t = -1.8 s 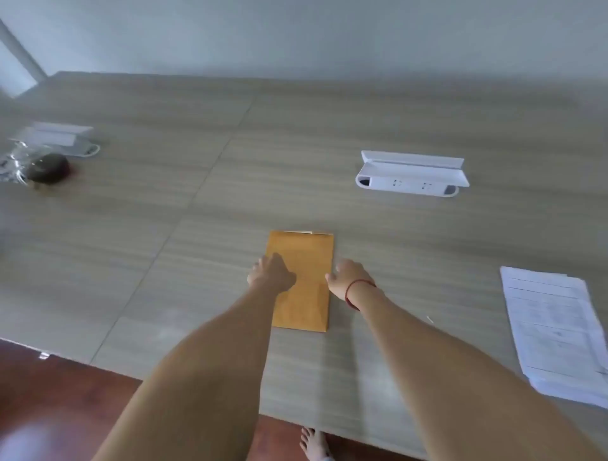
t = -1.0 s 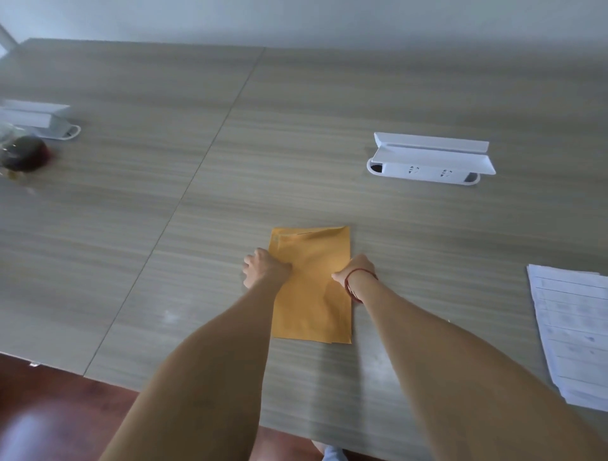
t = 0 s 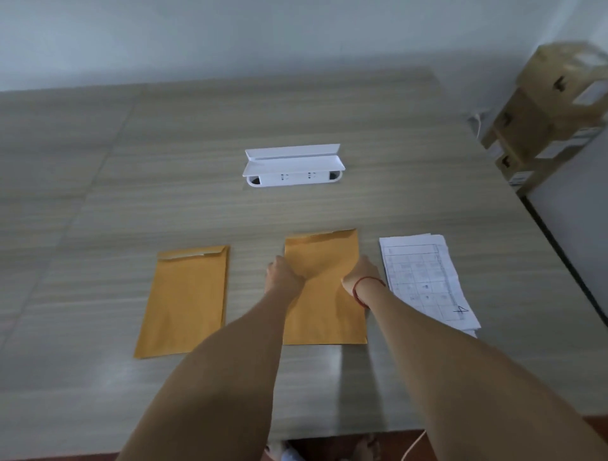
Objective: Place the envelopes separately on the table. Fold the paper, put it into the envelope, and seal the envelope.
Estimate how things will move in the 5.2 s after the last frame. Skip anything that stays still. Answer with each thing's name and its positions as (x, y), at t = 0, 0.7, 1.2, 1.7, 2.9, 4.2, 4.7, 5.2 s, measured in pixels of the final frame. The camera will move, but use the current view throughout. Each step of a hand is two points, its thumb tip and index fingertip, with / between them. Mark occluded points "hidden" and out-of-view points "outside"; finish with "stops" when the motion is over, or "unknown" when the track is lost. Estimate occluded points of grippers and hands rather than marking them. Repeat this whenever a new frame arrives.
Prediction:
orange manila envelope: (324, 288) (330, 287) (329, 281) (339, 288) stops
white sheets with printed tables: (426, 281) (426, 281) (426, 281) (426, 281) (419, 283) (425, 282) (414, 273) (414, 268)
left hand: (303, 277)/(285, 266) (311, 263)/(291, 236) (312, 256)/(292, 234) (385, 267)/(373, 263) (411, 285)/(386, 266) (409, 275)/(400, 264) (398, 257)/(391, 258) (397, 243)/(381, 248)
right hand: (351, 282)/(358, 267) (349, 258)/(347, 225) (341, 250)/(344, 231) (430, 272)/(435, 268) (442, 283)/(450, 276) (455, 282)/(462, 270) (444, 269)/(449, 259) (447, 266)/(444, 254)

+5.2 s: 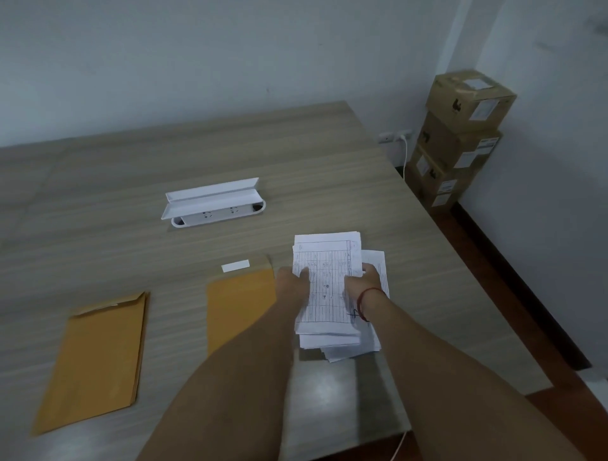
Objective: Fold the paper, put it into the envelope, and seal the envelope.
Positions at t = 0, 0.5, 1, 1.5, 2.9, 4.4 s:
orange manila envelope: (244, 318) (244, 318) (244, 318) (244, 318) (233, 306) (242, 302)
white sheets with printed tables: (328, 287) (282, 280) (240, 279) (247, 253) (249, 212) (248, 227)
left hand: (306, 267)/(295, 272) (262, 257)/(253, 266) (216, 270)/(208, 267) (211, 266)/(206, 260) (236, 284)/(239, 273) (243, 270)/(242, 268)
right hand: (351, 282)/(351, 270) (294, 263)/(298, 251) (260, 275)/(261, 269) (268, 254)/(270, 248) (264, 223)/(268, 217) (268, 228)/(272, 226)

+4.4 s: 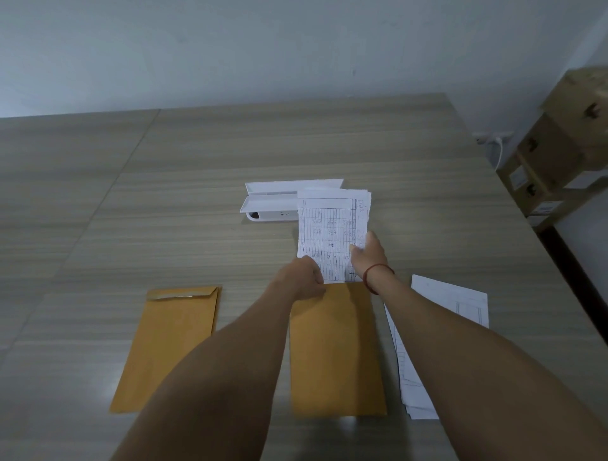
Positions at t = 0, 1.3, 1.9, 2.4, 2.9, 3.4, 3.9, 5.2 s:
orange manila envelope: (335, 345) (323, 327) (317, 334) (315, 331) (308, 336) (314, 336) (319, 337) (314, 335)
white sheets with printed tables: (333, 240) (320, 246) (321, 257) (321, 259) (319, 267) hidden hidden hidden
left hand: (322, 289)/(321, 286) (316, 269)/(315, 271) (313, 272)/(312, 274) (309, 272)/(311, 275) (308, 267)/(308, 266) (309, 270)/(310, 273) (308, 288)/(301, 278) (307, 294)/(299, 270)
right hand: (355, 245)/(358, 242) (335, 246)/(338, 244) (337, 266)/(341, 263) (337, 255)/(331, 248) (333, 271)/(327, 272) (348, 273)/(333, 275) (339, 283)/(331, 283) (326, 278)/(328, 276)

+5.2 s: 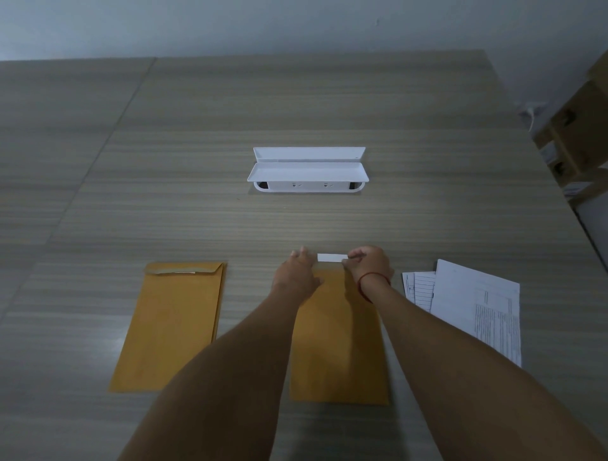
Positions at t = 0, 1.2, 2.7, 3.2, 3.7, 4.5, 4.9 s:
right hand: (342, 259)/(344, 257) (341, 258)/(346, 255) (344, 262)/(349, 262) (342, 260)/(352, 265) (327, 258)/(320, 251) (320, 257)/(318, 252) (326, 254)/(322, 256)

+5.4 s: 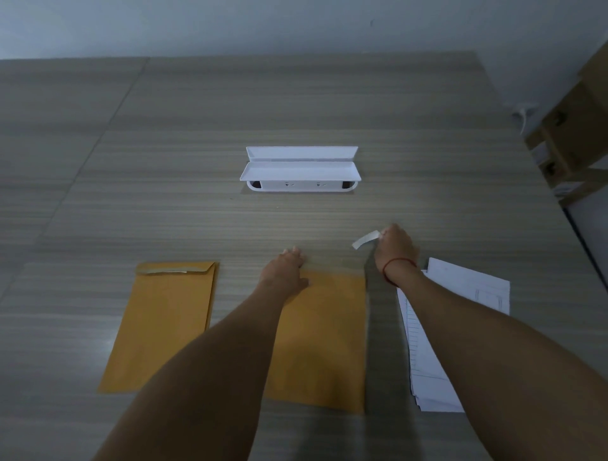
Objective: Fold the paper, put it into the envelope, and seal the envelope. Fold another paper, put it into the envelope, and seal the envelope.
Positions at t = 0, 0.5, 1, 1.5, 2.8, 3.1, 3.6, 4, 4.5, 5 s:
orange manila envelope: (320, 336) (320, 335) (324, 337) (325, 337) (313, 245) stops
orange manila envelope: (162, 324) (162, 324) (162, 324) (162, 324) (162, 324) (162, 324) (162, 324) (171, 326) (176, 328) (293, 346)
left hand: (311, 277)/(304, 248) (313, 281)/(304, 242) (313, 296)/(323, 277) (315, 307)/(319, 279) (304, 237)/(293, 215) (297, 243)/(284, 224) (193, 297)/(174, 281) (145, 323)/(125, 321) (141, 313)/(121, 312) (263, 321)/(249, 319)
right hand: (387, 235)/(387, 234) (351, 262)/(341, 252) (350, 281)/(341, 280) (342, 320)/(331, 281) (316, 239)/(332, 212) (313, 243)/(329, 217) (233, 292)/(243, 280) (186, 314)/(208, 307) (205, 316)/(219, 304) (342, 333)/(330, 335)

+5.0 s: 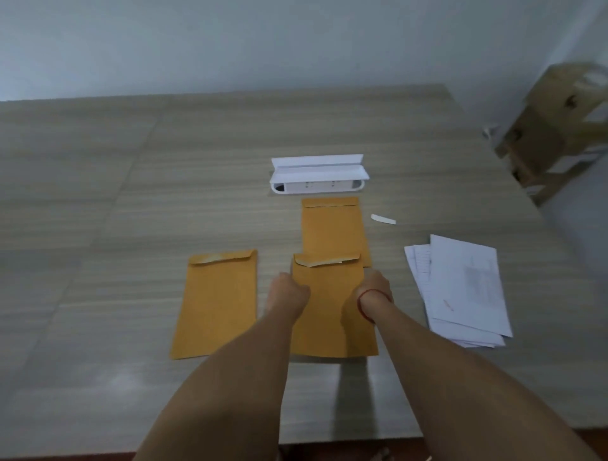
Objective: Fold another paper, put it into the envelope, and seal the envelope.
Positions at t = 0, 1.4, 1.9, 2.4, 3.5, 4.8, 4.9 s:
orange manila envelope: (331, 305) (367, 317) (374, 314) stops
white sheets with printed text: (467, 285) (467, 285) (467, 285) (442, 292) (433, 282) (358, 257) (371, 239)
left hand: (306, 285)/(291, 287) (351, 286)/(334, 259) (431, 278)/(416, 275) (448, 303)/(413, 280) (434, 266)/(413, 276) (341, 246)/(330, 245) (337, 252)/(330, 244)
right hand: (370, 290)/(360, 292) (379, 285)/(370, 258) (476, 280)/(479, 274) (467, 301)/(485, 297) (468, 298)/(464, 287) (386, 261)/(381, 257) (398, 248)/(395, 243)

